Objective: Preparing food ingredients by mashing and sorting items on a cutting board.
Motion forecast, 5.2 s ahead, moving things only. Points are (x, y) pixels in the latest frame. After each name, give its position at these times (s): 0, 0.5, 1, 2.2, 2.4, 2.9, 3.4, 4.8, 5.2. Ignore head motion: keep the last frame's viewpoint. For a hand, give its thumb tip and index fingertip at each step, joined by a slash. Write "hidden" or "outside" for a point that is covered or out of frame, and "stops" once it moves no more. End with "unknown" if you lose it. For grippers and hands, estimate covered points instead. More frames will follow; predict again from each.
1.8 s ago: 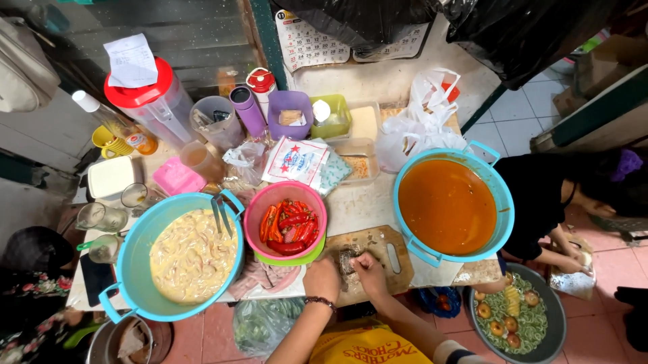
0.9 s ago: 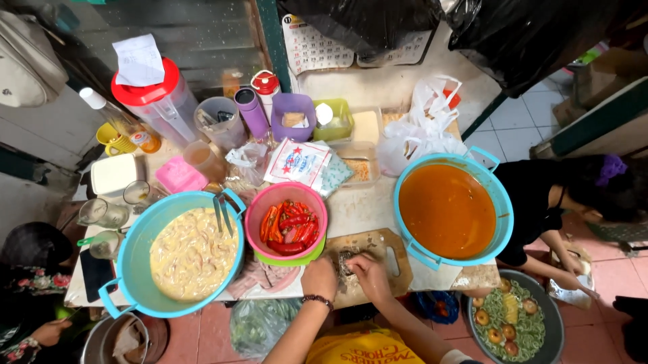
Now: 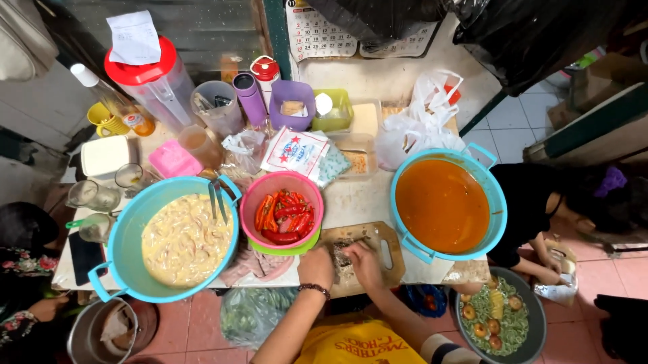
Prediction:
left hand: (321, 256)/(323, 261) (321, 257)/(322, 260) (323, 260)/(323, 264) (322, 268)/(323, 267) (321, 268)/(323, 271) (321, 275)/(322, 272) (319, 272)/(322, 276) (333, 269)/(334, 271) (331, 269)/(332, 271)
right hand: (351, 256)/(348, 253) (348, 256)/(347, 256) (349, 260)/(348, 258) (348, 264)/(346, 262) (348, 266)/(348, 263) (350, 264)/(350, 262) (328, 235)/(326, 232) (353, 266)/(355, 266) (357, 264)/(359, 264)

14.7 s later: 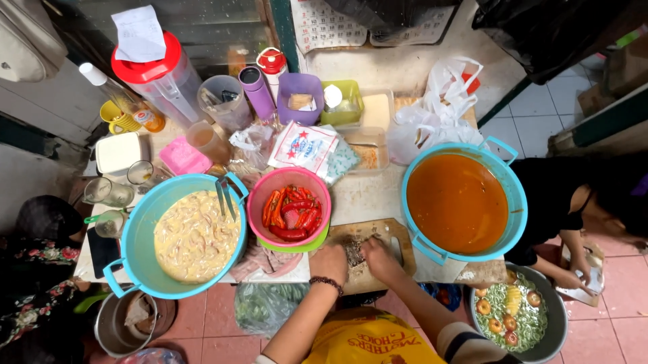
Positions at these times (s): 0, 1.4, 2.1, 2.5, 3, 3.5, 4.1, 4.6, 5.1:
small kitchen knife: (343, 242) (342, 245) (343, 243) (343, 244) (344, 244) (345, 246) (345, 245) (333, 257) (327, 250)
left hand: (335, 254)/(337, 258) (335, 257)/(336, 260) (334, 258)/(336, 261) (334, 256)/(336, 261) (334, 260)/(336, 262) (334, 258)/(335, 263) (335, 258)/(336, 262) (332, 260)/(323, 258) (323, 264)/(319, 256)
right hand: (366, 253)/(365, 252) (377, 240)/(376, 239) (378, 247)/(376, 243) (377, 255)/(378, 254) (418, 255)/(416, 252) (377, 260)/(379, 257) (431, 260)/(434, 264) (319, 205)/(318, 202) (283, 197)/(284, 194)

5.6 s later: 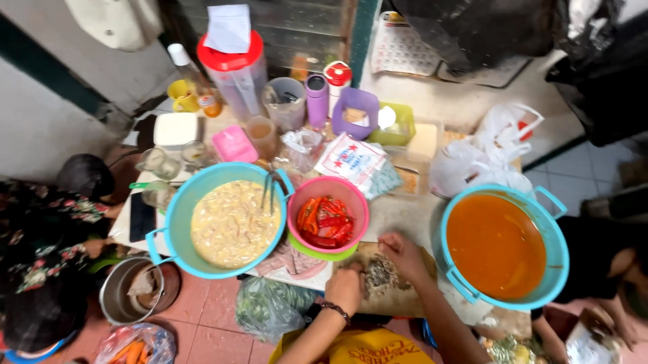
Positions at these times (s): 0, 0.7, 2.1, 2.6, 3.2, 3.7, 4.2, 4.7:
small kitchen knife: (362, 266) (382, 264) (385, 271) stops
small green chili: (383, 246) (393, 276) (386, 275) (386, 273) (388, 275) (388, 278) (385, 274) (383, 276)
left hand: (362, 276)/(359, 274) (371, 272)/(371, 276) (376, 277)/(375, 282) (374, 279)/(373, 284) stops
right hand: (381, 248)/(380, 242) (398, 280)/(395, 274) (389, 273)/(387, 275) (390, 272)/(388, 276) (390, 274)/(390, 276) (391, 276)/(393, 280) (387, 271)/(386, 275) (386, 275)/(387, 280)

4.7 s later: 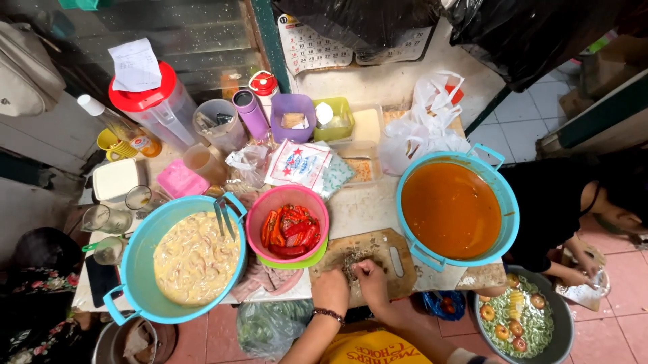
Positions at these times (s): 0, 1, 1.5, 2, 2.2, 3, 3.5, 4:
right hand: (354, 265)/(357, 269) (352, 268)/(351, 266) (353, 266)/(352, 265) (354, 267)/(353, 265) (355, 266)/(355, 264) (362, 268)/(359, 266) (267, 220)/(268, 219) (281, 218)/(274, 216)

